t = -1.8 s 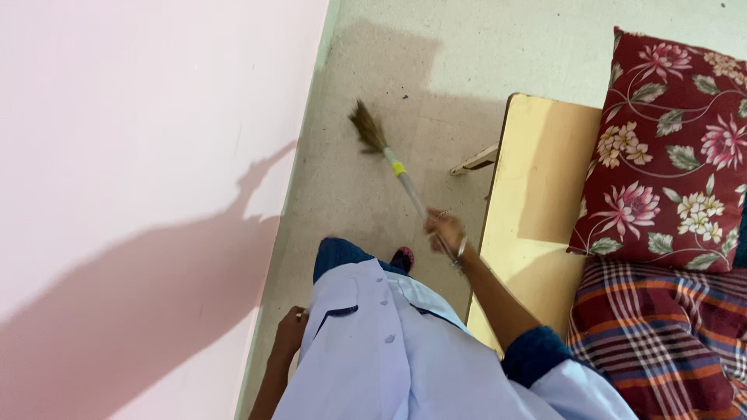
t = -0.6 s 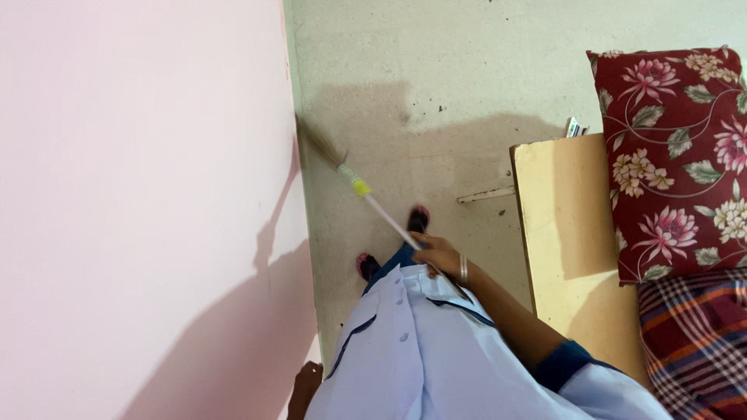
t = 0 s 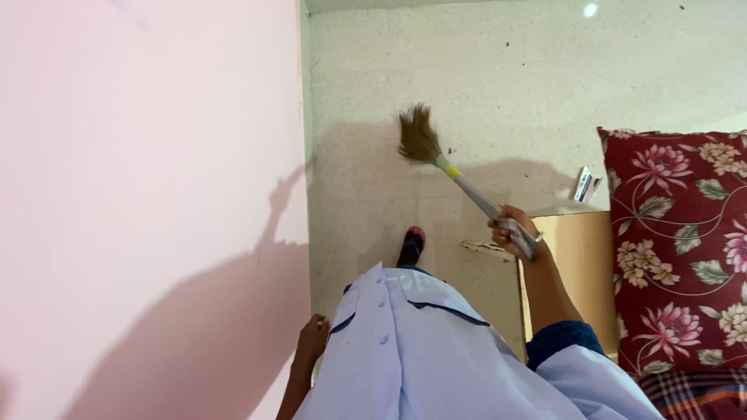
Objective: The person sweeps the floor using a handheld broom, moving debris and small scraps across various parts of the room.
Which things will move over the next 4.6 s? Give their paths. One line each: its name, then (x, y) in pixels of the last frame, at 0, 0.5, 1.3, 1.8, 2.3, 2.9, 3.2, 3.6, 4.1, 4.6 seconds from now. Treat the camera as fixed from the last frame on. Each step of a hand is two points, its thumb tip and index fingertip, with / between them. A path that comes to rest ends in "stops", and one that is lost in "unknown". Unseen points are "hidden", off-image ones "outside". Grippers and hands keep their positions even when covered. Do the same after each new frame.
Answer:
grass broom with grey handle: (453, 173) (412, 196) (394, 107) (424, 85) (357, 28) outside outside outside outside outside
left hand: (329, 315)/(325, 315) (339, 275)/(334, 274) (311, 209)/(308, 212) (304, 187)/(304, 189) (304, 173)/(299, 180) (323, 112)/(319, 118) (327, 106)/(322, 113) (337, 97)/(333, 103) (321, 119)/(317, 128) (345, 82)/(340, 90)
right hand: (497, 212)/(489, 211) (479, 236)/(469, 236) (424, 174)/(424, 172) (467, 132)/(460, 139) (400, 92)/(399, 100) (468, 34)/(461, 42) (452, 15)/(452, 19) (396, 26)/(393, 33) outside/(463, 3) (411, 8)/(420, 8)

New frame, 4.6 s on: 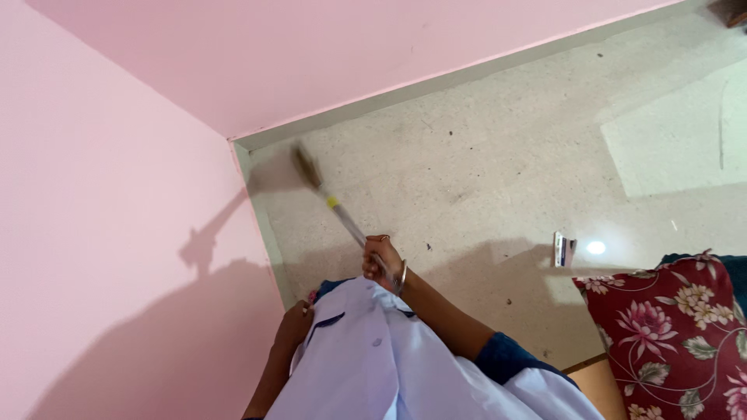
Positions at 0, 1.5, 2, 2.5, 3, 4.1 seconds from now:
grass broom with grey handle: (333, 202) (343, 172) (405, 143) (419, 178) (406, 140) (351, 225)
left hand: (312, 306)/(309, 306) (259, 234)/(258, 234) (273, 219)/(270, 222) (309, 186)/(303, 189) (317, 106)/(314, 105) (321, 97)/(322, 95)
right hand: (364, 252)/(372, 249) (386, 228)/(386, 232) (395, 202)/(394, 204) (447, 233)/(441, 237) (374, 183)/(385, 192) (320, 184)/(311, 187)

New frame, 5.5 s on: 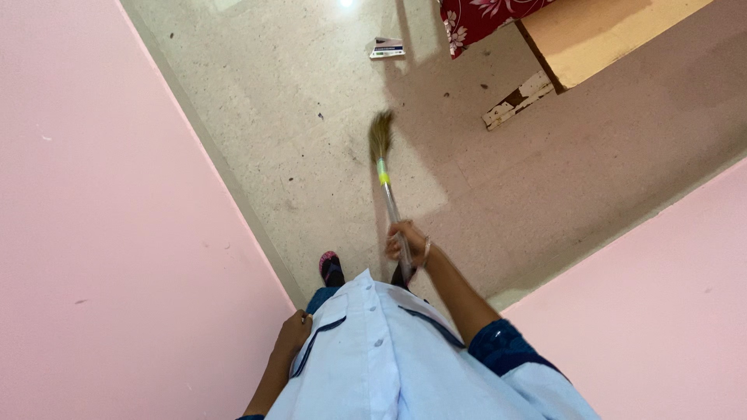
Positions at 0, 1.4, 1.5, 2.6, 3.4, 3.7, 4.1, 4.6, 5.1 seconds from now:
grass broom with grey handle: (384, 178) (429, 112) (448, 106) (464, 62) (441, 62) (405, 60) (424, 114) (355, 84) (349, 120)
small white printed carton: (388, 48) (388, 48) (388, 48) (388, 48) (397, 10) (283, 31) (219, 72) stops
left hand: (312, 313)/(308, 315) (330, 234)/(324, 237) (332, 226)/(328, 230) (366, 220)/(361, 223) (391, 245)/(385, 250) (387, 235)/(381, 239) (370, 249)/(367, 253) (355, 270)/(353, 275) (362, 277)/(358, 280)
right hand: (389, 229)/(395, 235) (460, 177)/(463, 176) (469, 172)/(474, 173) (482, 142)/(490, 125) (455, 119)/(457, 118) (455, 97)/(460, 99) (451, 163)/(458, 162) (418, 119)/(418, 128) (391, 118)/(390, 135)

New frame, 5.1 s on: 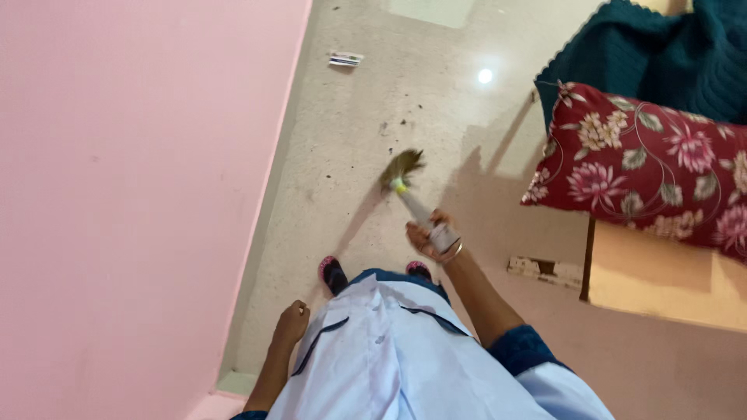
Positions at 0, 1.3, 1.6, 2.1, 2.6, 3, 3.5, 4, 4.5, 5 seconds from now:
grass broom with grey handle: (402, 189) (362, 279) (380, 206) (381, 302) (417, 214) (361, 293) (358, 199) (305, 231) (340, 173) (343, 185)
left hand: (308, 306)/(304, 305) (407, 401)/(404, 401) (407, 406)/(405, 407) (403, 375)/(400, 377) (404, 372)/(402, 374) (396, 367)/(394, 370) (355, 375)/(355, 376) (283, 370)/(279, 370) (282, 318)/(280, 317) (284, 311)/(279, 315)
right hand: (433, 216)/(422, 226) (430, 252)/(428, 262) (430, 226)/(429, 216) (450, 288)/(434, 285) (472, 221)/(473, 225) (430, 277)/(431, 288) (414, 202)/(414, 207) (353, 273)/(355, 265) (370, 216)/(371, 213) (388, 220)/(384, 219)

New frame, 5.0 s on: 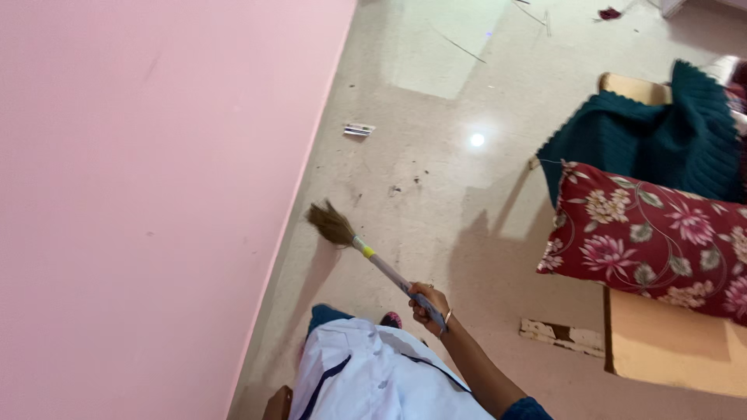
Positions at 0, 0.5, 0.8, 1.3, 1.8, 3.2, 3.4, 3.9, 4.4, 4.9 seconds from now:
grass broom with grey handle: (368, 252) (366, 211) (377, 228) (365, 283) (386, 234) (416, 257) (411, 226) (403, 160) (377, 187) (356, 222)
left hand: (299, 382)/(293, 386) (262, 296)/(260, 293) (259, 265)/(260, 260) (286, 282)/(283, 283) (248, 309)/(244, 307) (267, 258)/(262, 258) (281, 263)/(275, 265) (328, 273)/(323, 274) (317, 274)/(312, 276) (302, 286)/(297, 286)
right hand: (412, 287)/(407, 285) (393, 271)/(394, 264) (393, 294)/(390, 289) (319, 303)/(317, 308) (378, 292)/(372, 297) (386, 286)/(388, 294) (378, 262)/(384, 271) (418, 231)/(421, 222) (418, 260)/(415, 246) (386, 250)/(385, 264)

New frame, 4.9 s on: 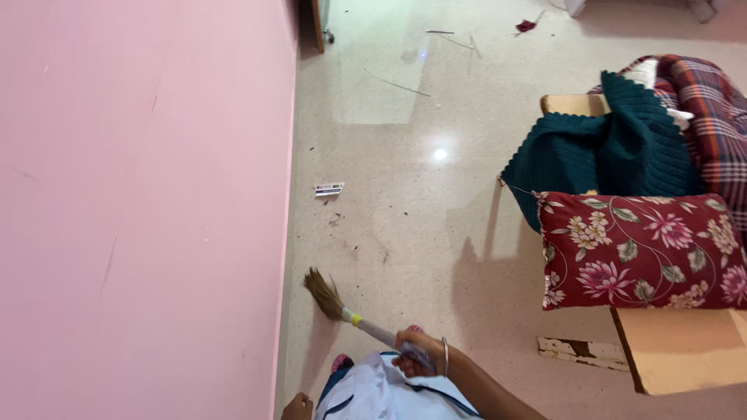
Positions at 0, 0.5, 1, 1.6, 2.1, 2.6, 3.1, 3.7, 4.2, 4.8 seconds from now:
grass broom with grey handle: (356, 320) (377, 302) (410, 263) (426, 295) (440, 232) (453, 281) (463, 200) (420, 307) (419, 198) (355, 248)
left hand: (315, 391)/(309, 392) (370, 417)/outside outside (450, 384)/(447, 389) (454, 388)/(450, 391) (452, 388)/(448, 392) (452, 387)/(447, 390) (443, 382)/(438, 385) (405, 392)/(403, 398) (357, 385)/(355, 390)
right hand: (395, 343)/(397, 357) (420, 320)/(425, 323) (465, 255)/(464, 264) (497, 290)/(491, 291) (488, 230)/(490, 235) (520, 262)/(509, 269) (501, 237)/(491, 226) (468, 287)/(467, 295) (453, 222)/(453, 220) (410, 249)/(408, 251)

